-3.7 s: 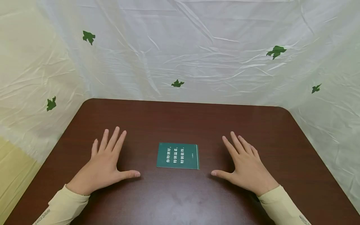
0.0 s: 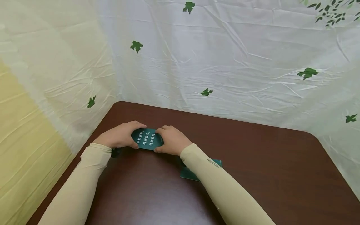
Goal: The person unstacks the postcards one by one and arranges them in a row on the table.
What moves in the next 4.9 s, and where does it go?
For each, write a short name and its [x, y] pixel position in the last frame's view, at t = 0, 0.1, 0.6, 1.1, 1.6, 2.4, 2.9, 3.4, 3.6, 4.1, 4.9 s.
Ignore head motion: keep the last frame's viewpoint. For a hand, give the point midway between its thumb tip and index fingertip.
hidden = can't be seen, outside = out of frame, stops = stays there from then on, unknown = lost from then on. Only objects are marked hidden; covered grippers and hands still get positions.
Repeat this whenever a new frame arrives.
teal postcard with three lines of white text: [148, 139] [146, 138] [146, 119] stops
teal postcard with two lines of white text: [198, 172] [198, 172] [198, 172] [198, 172] [198, 172] [193, 153] [193, 151] [191, 144] [186, 137] [176, 126] [175, 127]
left hand: [150, 136] [148, 135] [149, 119] [152, 117] [189, 143] [193, 149] [193, 148] [191, 141] [187, 135] [177, 124] [176, 125]
right hand: [162, 140] [160, 139] [158, 123] [169, 124] [203, 148] [204, 155] [204, 153] [201, 146] [198, 140] [188, 129] [187, 130]

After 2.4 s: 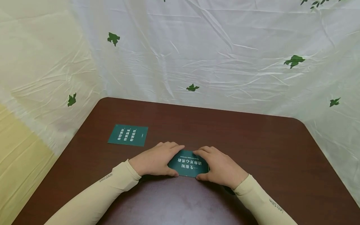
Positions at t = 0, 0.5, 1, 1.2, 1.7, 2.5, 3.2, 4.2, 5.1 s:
teal postcard with two lines of white text: [188, 164] [189, 161] [185, 153] [179, 147] [164, 136] [162, 136] [163, 133] [177, 134] [177, 134]
left hand: [188, 159] [188, 157] [184, 150] [179, 144] [166, 133] [165, 134] [165, 134] [187, 159] [187, 163]
right hand: [201, 163] [200, 161] [197, 154] [191, 148] [179, 136] [177, 138] [177, 138] [204, 164] [205, 165]

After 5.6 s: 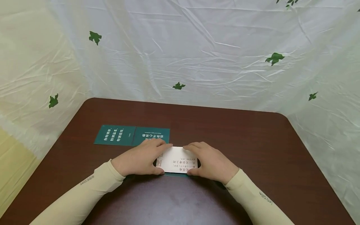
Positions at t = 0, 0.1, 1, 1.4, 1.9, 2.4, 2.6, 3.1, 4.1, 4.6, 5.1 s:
white postcard with red text: [177, 159] [178, 157] [188, 140] stops
teal postcard with three lines of white text: [176, 175] [176, 175] [176, 175] [176, 175] [176, 175] [176, 175] [176, 175] [176, 175] [177, 168] [179, 164] [181, 162]
left hand: [175, 157] [177, 155] [186, 137] [185, 138] [184, 137] [185, 136] [185, 136] [175, 158] [172, 164] [173, 163] [175, 161]
right hand: [192, 159] [193, 156] [201, 140] [200, 140] [200, 140] [200, 139] [198, 139] [190, 162] [188, 166] stops

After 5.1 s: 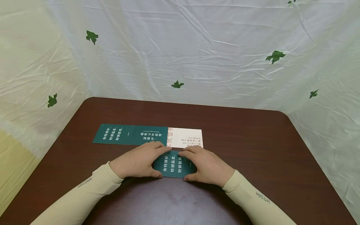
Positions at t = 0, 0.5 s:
teal postcard with three lines of white text: [175, 164] [191, 148]
left hand: [173, 161] [189, 147]
right hand: [188, 164] [204, 148]

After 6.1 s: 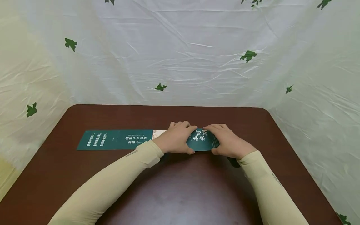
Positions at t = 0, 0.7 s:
teal postcard with four large characters: [202, 139] [234, 137]
left hand: [202, 139] [235, 136]
right hand: [214, 138] [245, 136]

